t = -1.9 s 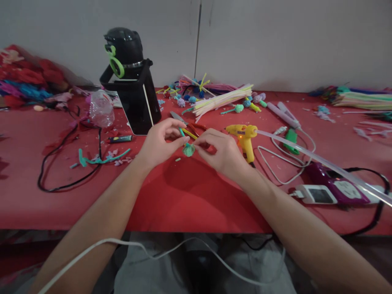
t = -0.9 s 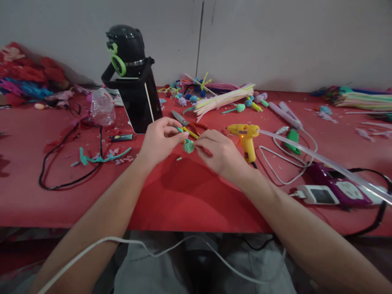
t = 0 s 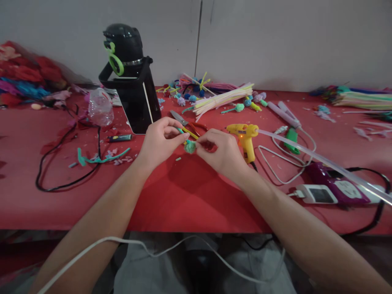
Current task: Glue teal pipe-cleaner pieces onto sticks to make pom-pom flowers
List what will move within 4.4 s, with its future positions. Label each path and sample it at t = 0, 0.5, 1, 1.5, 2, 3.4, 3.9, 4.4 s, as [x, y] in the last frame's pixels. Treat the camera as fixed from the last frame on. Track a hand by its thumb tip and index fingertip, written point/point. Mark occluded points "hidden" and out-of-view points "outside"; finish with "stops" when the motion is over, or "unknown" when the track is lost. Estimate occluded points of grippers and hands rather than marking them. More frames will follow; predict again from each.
left hand: [189, 137]/[182, 130] [189, 135]/[181, 130] [186, 131]/[177, 123] [188, 133]/[178, 125] [190, 134]/[180, 127] [188, 135]/[181, 125] [189, 133]/[183, 114] [192, 137]/[188, 120]
right hand: [199, 146]/[198, 149] [198, 145]/[195, 150] [199, 137]/[200, 138] [192, 143]/[196, 143] [194, 143]/[195, 144] [195, 140]/[197, 141] [196, 140]/[199, 138] [192, 145]/[195, 141]

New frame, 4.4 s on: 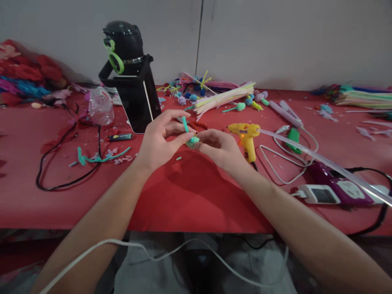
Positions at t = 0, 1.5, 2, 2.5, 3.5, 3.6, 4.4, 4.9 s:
teal pipe-cleaner pom-pom flower: [192, 139] [183, 135] [178, 134] [172, 131] [165, 112] [160, 113] [182, 113] [235, 104]
left hand: [193, 136]/[189, 119] [182, 130]/[178, 115] [176, 128]/[175, 112] [168, 121]/[161, 102] [159, 120]/[155, 114] [159, 120]/[155, 113] [174, 108]/[170, 106] [231, 91]/[227, 96]
right hand: [193, 145]/[196, 141] [202, 142]/[206, 149] [195, 151]/[204, 158] [195, 146]/[205, 154] [193, 147]/[200, 158] [196, 150]/[205, 161] [193, 178]/[197, 178] [201, 163]/[200, 169]

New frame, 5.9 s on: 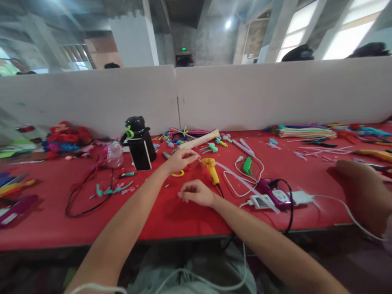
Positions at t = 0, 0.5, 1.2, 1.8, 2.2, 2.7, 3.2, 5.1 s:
left hand: [199, 158]/[200, 161] [193, 182]/[193, 190] [154, 177]/[186, 174] [151, 180]/[184, 172] [142, 186]/[175, 171] [159, 184]/[175, 182] [143, 195]/[164, 190] unknown
right hand: [177, 196]/[180, 200] [177, 202]/[175, 199] [189, 165]/[182, 166] [185, 166]/[172, 169] unknown

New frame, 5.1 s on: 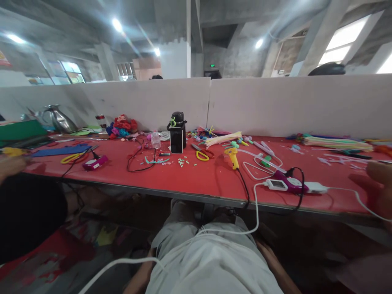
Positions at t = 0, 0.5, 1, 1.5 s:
crumpled white tissue: hidden hidden [148, 237] [194, 209]
right hand: [253, 236]/[250, 242] [257, 239]/[252, 245] [262, 239]/[263, 243] [208, 229]/[208, 212]

